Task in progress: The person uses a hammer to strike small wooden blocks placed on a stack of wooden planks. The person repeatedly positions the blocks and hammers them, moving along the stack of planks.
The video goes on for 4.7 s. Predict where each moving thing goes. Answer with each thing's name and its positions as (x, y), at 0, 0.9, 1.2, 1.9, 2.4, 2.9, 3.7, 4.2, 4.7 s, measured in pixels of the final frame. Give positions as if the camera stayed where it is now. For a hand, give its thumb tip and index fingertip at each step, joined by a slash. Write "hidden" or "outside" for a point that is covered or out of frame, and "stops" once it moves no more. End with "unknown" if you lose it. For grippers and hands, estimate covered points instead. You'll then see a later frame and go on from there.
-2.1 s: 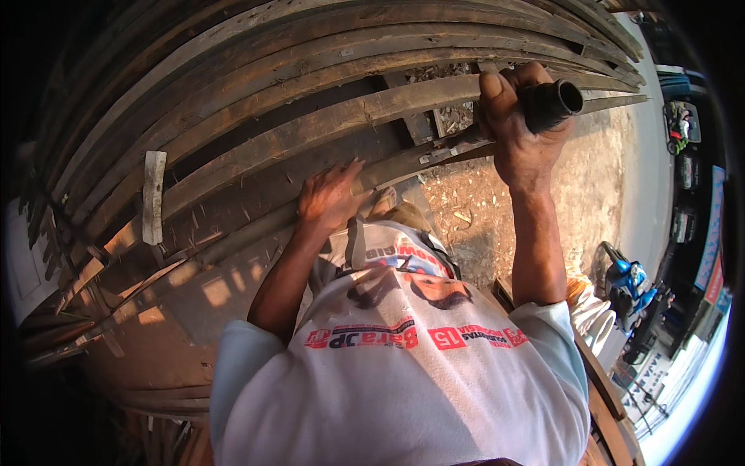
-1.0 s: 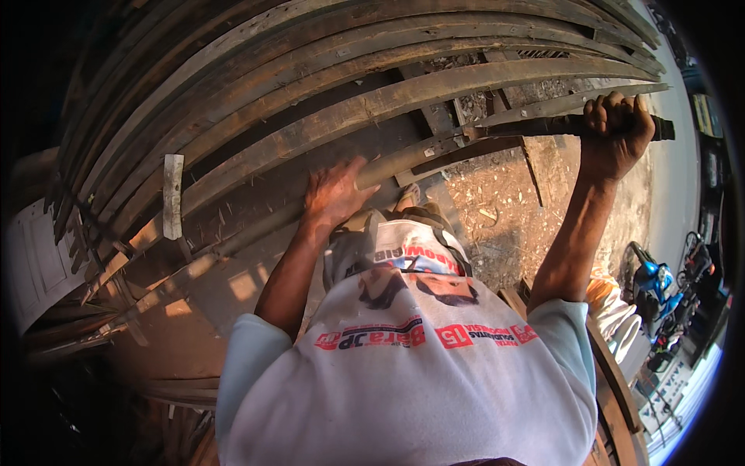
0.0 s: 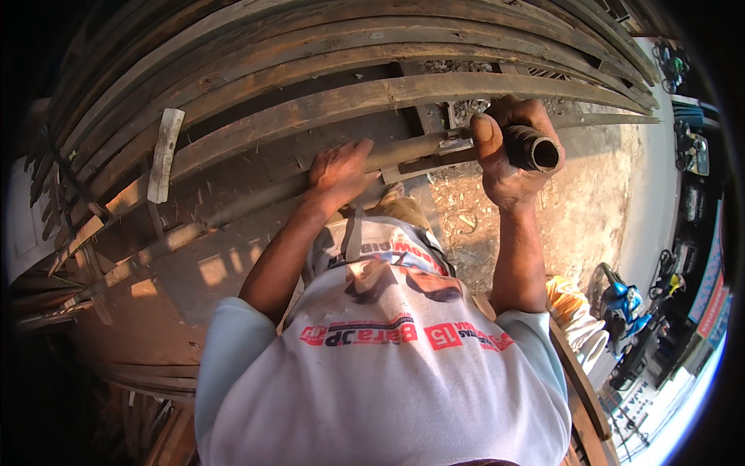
claw hammer with black wrapped handle: (495, 136) (575, 171) (567, 193) (581, 229) (599, 220) (587, 175) (590, 208) (598, 207) (605, 215)
long narrow wooden plank: (320, 178) (355, 161) (367, 169) (359, 163) (315, 179) (353, 167) (370, 179) (492, 144) (447, 159)
left hand: (376, 177)/(368, 145) (364, 173)/(359, 140) (398, 167)/(411, 149) (381, 172)/(382, 131) (313, 199)/(304, 172) (425, 169)/(416, 123) (354, 196)/(337, 146) (490, 158)/(493, 125) (442, 169)/(442, 143)
right hand: (469, 114)/(498, 124) (607, 163)/(594, 170) (598, 186)/(580, 189) (620, 235)/(609, 238) (640, 229)/(629, 236) (629, 159)/(621, 164) (621, 221)/(610, 217) (601, 204)/(591, 199) (607, 217)/(596, 209)

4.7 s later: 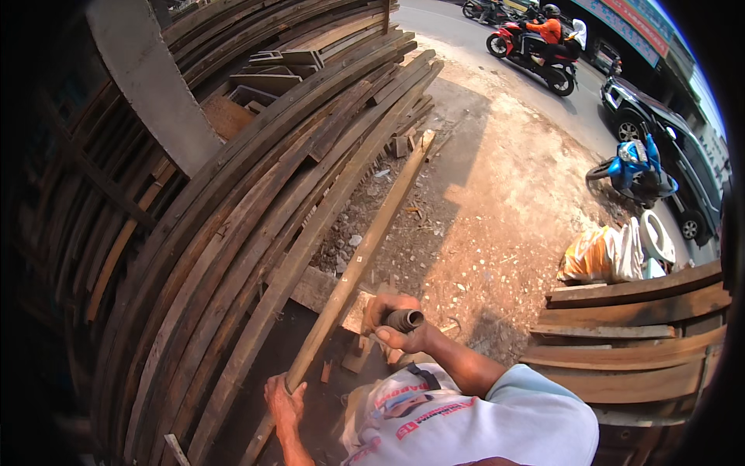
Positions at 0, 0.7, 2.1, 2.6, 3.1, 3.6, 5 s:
claw hammer with black wrapped handle: (390, 319) (392, 306) (416, 256) (392, 206) (363, 182) (344, 181) (320, 261)
small pale wooden block: (177, 451) (177, 451) (306, 370) (305, 361) (337, 286) (355, 285) (338, 279)
long narrow wooden plank: (289, 384) (246, 457) (287, 380) stops
left hand: (304, 385)/(287, 371) (260, 456)/(243, 447) (333, 381)/(314, 391) (338, 369)/(324, 380) (370, 294)/(346, 311) (377, 283)/(352, 307) (367, 280)/(354, 300)
right hand: (376, 333)/(381, 323) (412, 271)/(401, 273) (460, 208)/(425, 214) (418, 167)/(397, 171) (359, 133)/(342, 140) (361, 117)/(335, 142) (239, 236)/(265, 248)

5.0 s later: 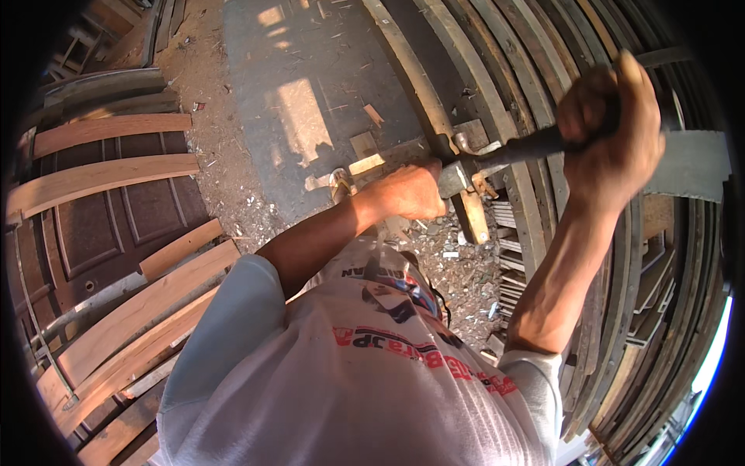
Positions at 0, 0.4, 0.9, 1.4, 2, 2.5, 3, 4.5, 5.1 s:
claw hammer with black wrapped handle: (536, 144) (539, 153) (526, 122) (484, 106) (479, 46) (501, 87) (461, 39) (504, 81) (484, 36)
small pale wooden block: (463, 174) (452, 149) (450, 132) (441, 120) (441, 108) (449, 144) (442, 133) (434, 112) (439, 115)
left hand: (438, 203)/(426, 175) (431, 177)/(416, 150) (421, 165)/(415, 144) (415, 157)/(402, 139) (424, 161)/(417, 143) (426, 175)/(414, 154) (412, 171)/(403, 149) (407, 138)/(397, 119) (400, 141)/(396, 132)
right hand: (635, 65)/(600, 87) (638, 129)/(594, 135) (642, 83)/(604, 92) (600, 66)/(559, 101) outside (580, 23)/(550, 52) outside (633, 31)/(581, 31) outside

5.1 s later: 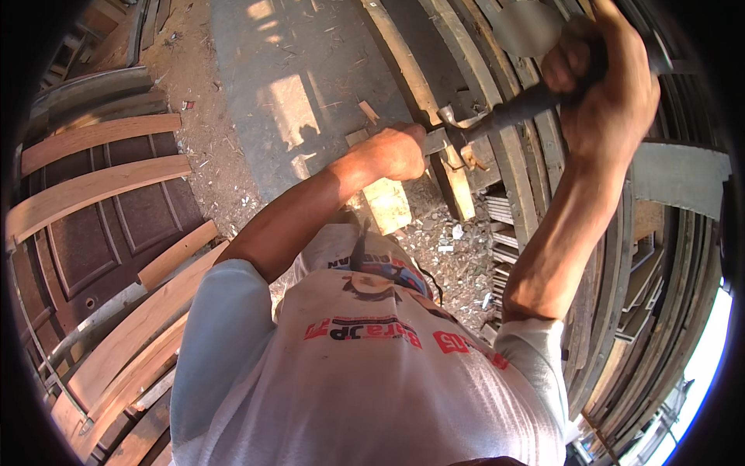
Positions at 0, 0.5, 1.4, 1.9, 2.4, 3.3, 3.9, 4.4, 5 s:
claw hammer with black wrapped handle: (531, 103) (478, 64) (478, 37) (514, 81) (517, 158) (506, 38) outside outside outside
small pale wooden block: (449, 134) (446, 125) (473, 144) (417, 141) (332, 115) outside outside outside outside
long narrow wooden plank: (396, 44) (396, 44) (396, 44) outside outside outside outside outside (313, 10)
left hand: (411, 160)/(405, 148) (406, 157)/(405, 145) (452, 157)/(420, 160) (392, 152)/(385, 139) (328, 108)/(324, 125) outside outside outside outside
right hand: (601, 9)/(576, 38) outside unknown

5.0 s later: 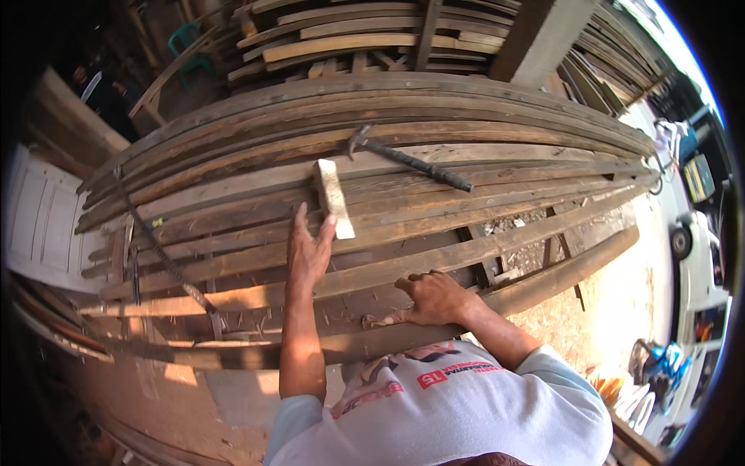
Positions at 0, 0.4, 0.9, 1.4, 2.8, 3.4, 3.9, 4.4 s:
long narrow wooden plank: (378, 343) (421, 323) (338, 346) (324, 346) (391, 338) (432, 330) (384, 333) (345, 335)
left hand: (334, 218)/(303, 206) (270, 227)/(245, 216) (212, 345)/(192, 351) (221, 358)/(233, 357) (383, 354)/(399, 332) (224, 357)/(237, 341) (407, 335)/(407, 328) (250, 349)/(265, 335)
right hand: (389, 322)/(403, 288) (387, 349)/(396, 321) (401, 350)/(405, 321) (409, 349)/(411, 322) (493, 326)/(479, 310) (496, 314)/(487, 300) (467, 331)/(453, 296) (464, 311)/(455, 290)

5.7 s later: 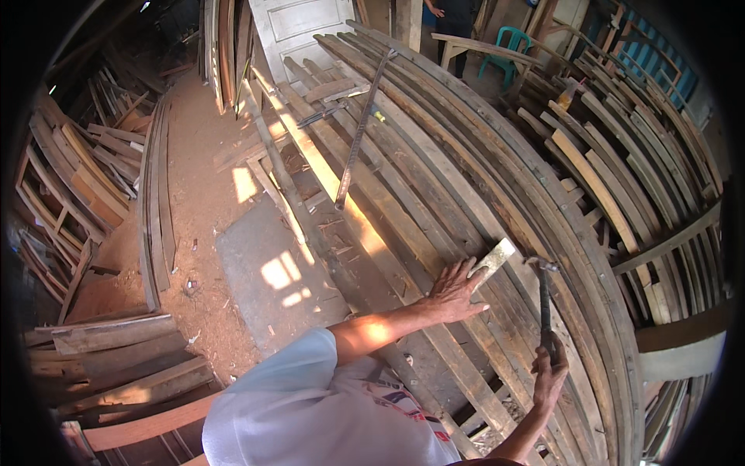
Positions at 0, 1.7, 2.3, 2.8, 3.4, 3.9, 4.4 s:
claw hammer with black wrapped handle: (545, 309) (547, 277) (549, 282) (572, 299) (539, 338) (540, 328) (537, 340)
small pale wooden block: (487, 264) (403, 289) (450, 257) (445, 260) stops
long narrow wooden plank: (370, 320) (370, 320) (370, 320) (370, 320) (326, 256) (328, 259) (305, 266)
left hand: (480, 302)/(483, 266) (391, 312)/(392, 285) (439, 285)/(441, 253) (391, 252)/(385, 225) (313, 206)/(294, 202) (309, 207)/(289, 198) (293, 206)/(282, 186)
right hand: (542, 346)/(550, 334) (551, 278)/(559, 281) (554, 286)/(561, 287) (608, 330)/(606, 320) (593, 346)/(575, 347) (586, 322)/(572, 327) (580, 346)/(567, 349)

